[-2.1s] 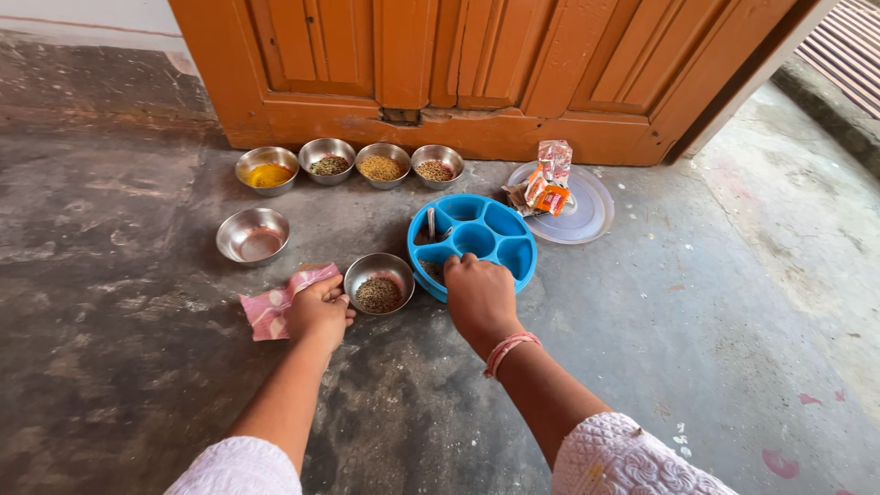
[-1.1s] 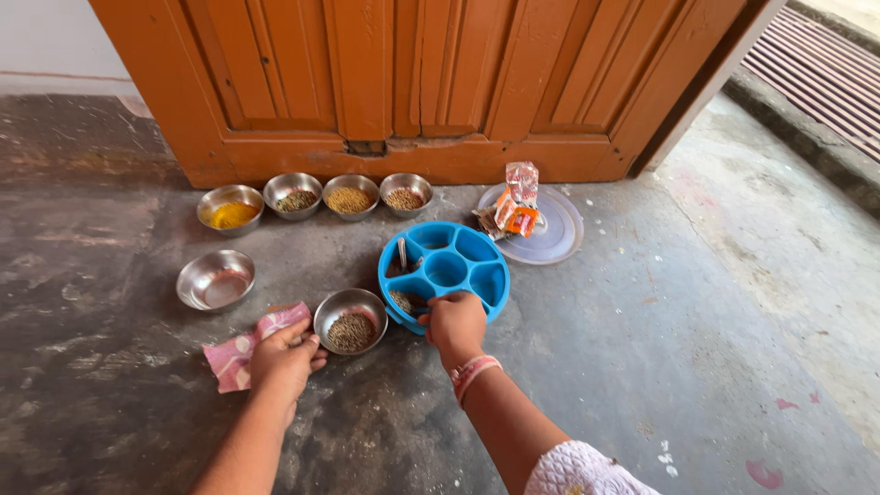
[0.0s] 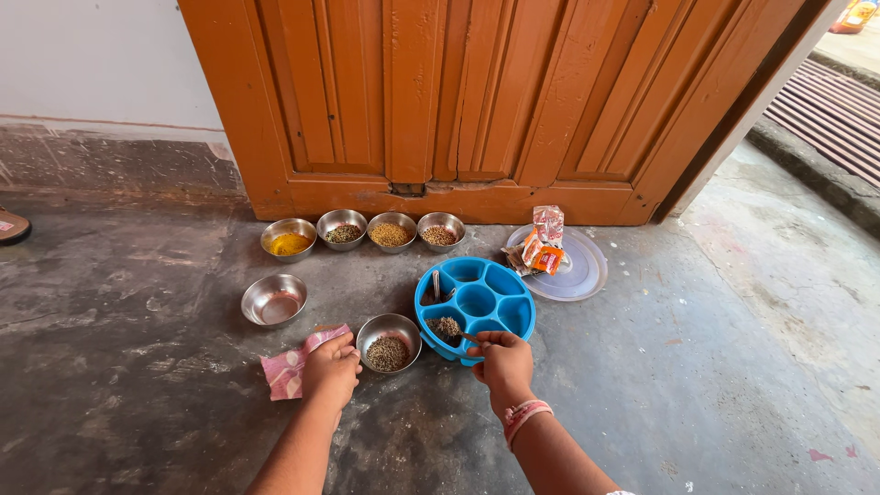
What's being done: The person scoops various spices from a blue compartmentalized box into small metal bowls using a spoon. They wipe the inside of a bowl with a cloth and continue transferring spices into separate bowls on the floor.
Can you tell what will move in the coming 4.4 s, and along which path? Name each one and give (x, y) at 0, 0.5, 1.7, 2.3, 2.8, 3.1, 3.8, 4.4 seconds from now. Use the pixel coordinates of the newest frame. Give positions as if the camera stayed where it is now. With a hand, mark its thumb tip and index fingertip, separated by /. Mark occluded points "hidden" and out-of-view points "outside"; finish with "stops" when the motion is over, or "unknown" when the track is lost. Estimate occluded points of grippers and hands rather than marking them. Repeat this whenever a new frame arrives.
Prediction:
small metal spoon: (462, 334) (417, 331) (444, 326) (450, 336) (443, 332) (445, 330) (451, 325) (387, 355)
left hand: (357, 353)/(351, 336) (357, 352)/(353, 336) (356, 351)/(354, 337) (355, 351)/(353, 339) (350, 352)/(349, 337) (352, 353)/(350, 337) (346, 340)/(353, 341) (330, 331)/(347, 338)
right hand: (485, 341)/(477, 337) (447, 337)/(437, 331) (469, 335)/(456, 323) (463, 339)/(459, 335) (462, 336)/(454, 332) (469, 336)/(459, 334) (477, 333)/(467, 332) (406, 365)/(398, 357)

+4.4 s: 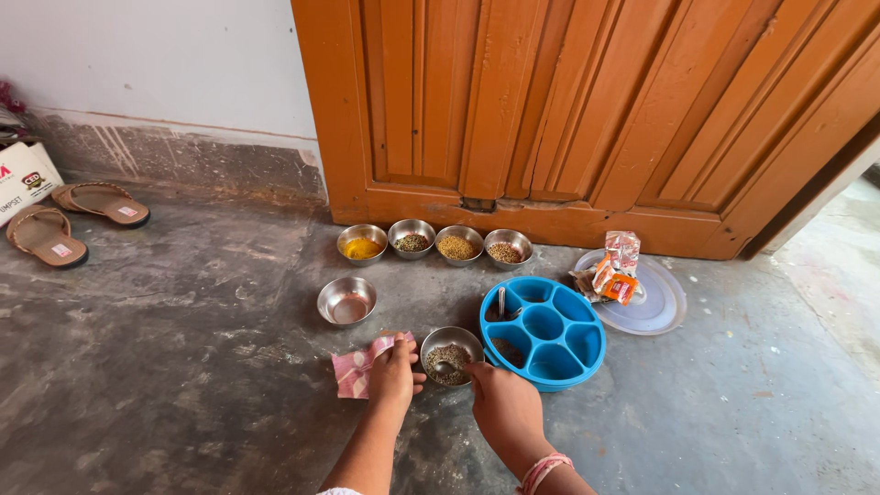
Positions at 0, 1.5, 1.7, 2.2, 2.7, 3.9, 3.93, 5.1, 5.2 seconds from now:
small metal spoon: (457, 367) (510, 350) (510, 349) (520, 353) stops
left hand: (399, 336)/(413, 344) (408, 344)/(418, 353) (407, 344)/(419, 351) (410, 343)/(421, 351) (423, 360)/(417, 351) stops
right hand: (476, 380)/(467, 370) (529, 351)/(522, 349) (530, 352)/(521, 352) (545, 365)/(537, 360) (538, 366)/(529, 361) (539, 353)/(527, 341) (538, 352)/(527, 342) (538, 354)/(531, 355) (539, 357)/(532, 357)

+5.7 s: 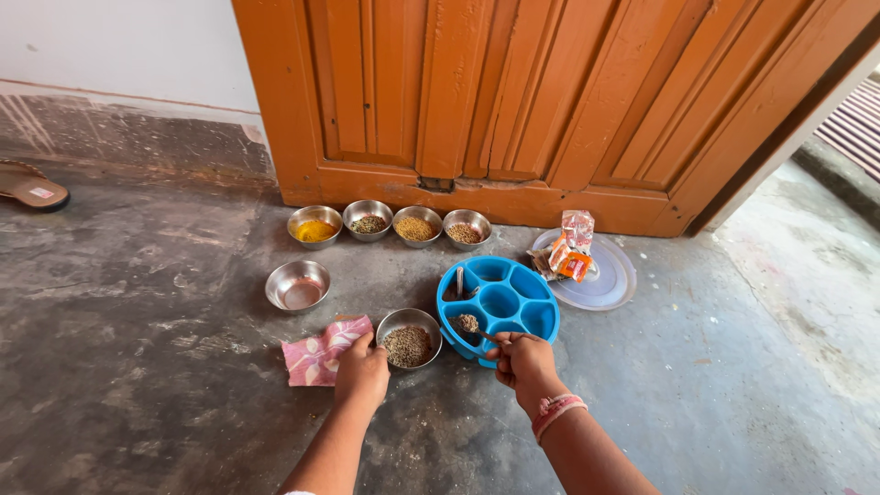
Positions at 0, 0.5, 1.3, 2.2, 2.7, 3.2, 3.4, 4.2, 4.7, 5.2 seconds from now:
small metal spoon: (483, 333) (435, 334) (418, 339) (469, 333) (466, 329) (476, 320) (459, 322) (462, 305) (475, 329) (468, 338)
right hand: (506, 340)/(498, 337) (457, 337)/(447, 337) (440, 350)/(431, 345) (483, 344)/(477, 335) (489, 335)/(475, 334) (502, 332)/(491, 330) (486, 335)/(474, 331) (478, 333)/(476, 308) (500, 347)/(491, 334) (490, 332)/(484, 335)

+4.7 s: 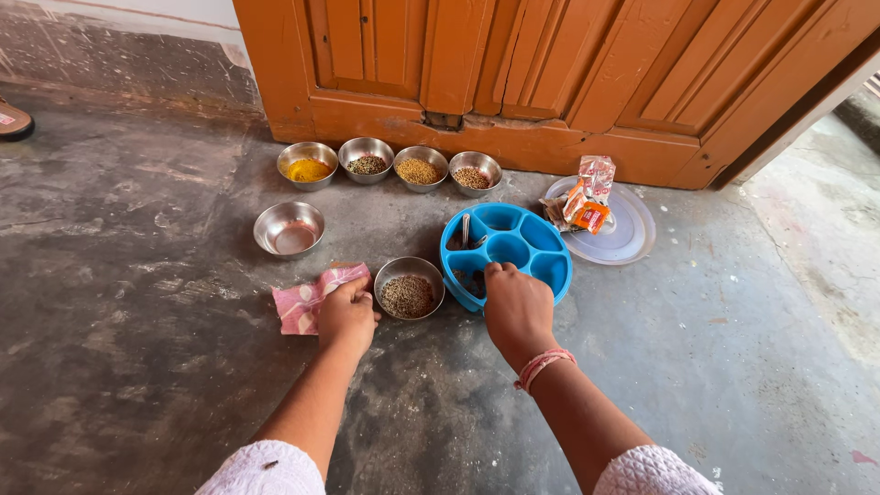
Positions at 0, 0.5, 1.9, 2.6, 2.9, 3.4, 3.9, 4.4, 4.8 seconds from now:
small metal spoon: (480, 278) (472, 286) (464, 271) (494, 273) (484, 276) (472, 283) (469, 278) (479, 279) (438, 274)
left hand: (368, 293)/(367, 279) (369, 289)/(368, 277) (393, 297)/(380, 270) stops
right hand: (506, 297)/(497, 283) (496, 281)/(489, 284) (490, 281)/(478, 272) (516, 294)/(513, 275) (503, 286)/(502, 292) (488, 289)/(480, 287) (494, 293)/(483, 288) (505, 297)/(493, 291) (463, 292)/(456, 277)

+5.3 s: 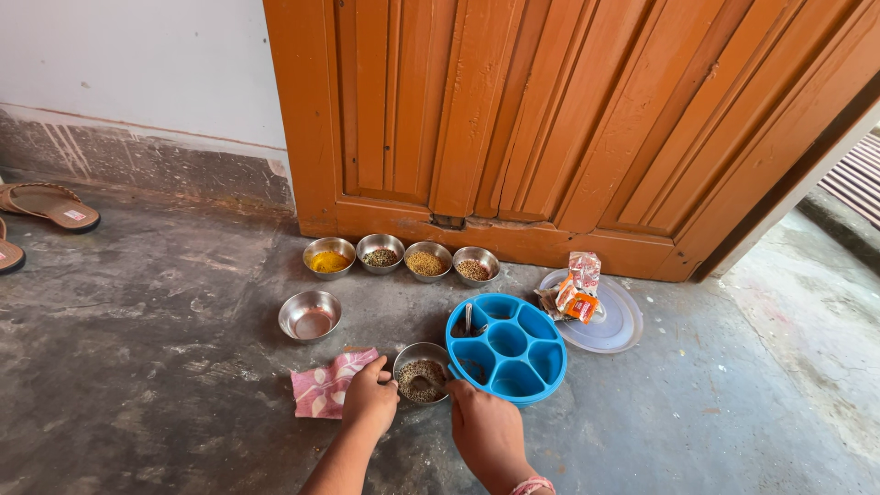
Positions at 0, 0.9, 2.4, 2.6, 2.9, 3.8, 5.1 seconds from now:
small metal spoon: (433, 386) (439, 381) (467, 366) (467, 366) (471, 367) (449, 367) (539, 358)
left hand: (394, 383)/(383, 358) (393, 382)/(383, 358) (390, 381)/(384, 358) (390, 380)/(384, 359) (391, 380)/(385, 360) (389, 380)/(384, 360) (455, 320)/(452, 316)
right hand: (454, 398)/(449, 390) (458, 403)/(455, 392) (481, 371)/(478, 370) (484, 370)/(477, 368) (492, 376)/(480, 370) (478, 386)/(466, 373) (574, 364)/(568, 368)

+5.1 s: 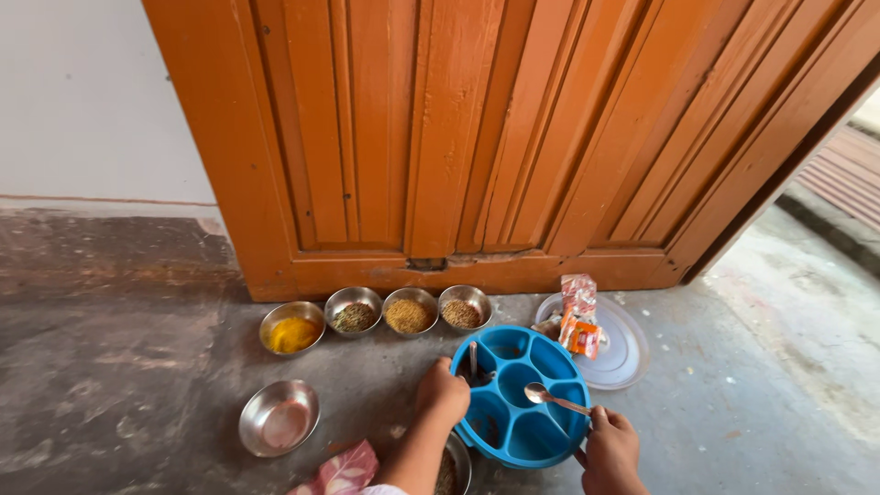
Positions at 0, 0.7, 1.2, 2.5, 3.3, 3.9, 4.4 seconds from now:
blue compartmentalized spice box: (518, 393) (400, 363) (393, 367) (386, 370) (359, 360) (387, 364) (391, 364)
small metal spoon: (555, 400) (425, 361) (390, 433) (401, 428) (479, 442) (396, 425) (401, 421)
left hand: (459, 373)/(454, 366) (344, 369)/(335, 341) (330, 373)/(329, 346) (326, 373)/(322, 346) (302, 372)/(288, 356) (328, 374)/(319, 355) (333, 376)/(326, 347)
right hand: (598, 405)/(589, 407) (458, 353)/(460, 352) (418, 454)/(408, 438) (443, 424)/(434, 431) (519, 441)/(512, 432) (431, 462)/(411, 424) (433, 432)/(418, 418)

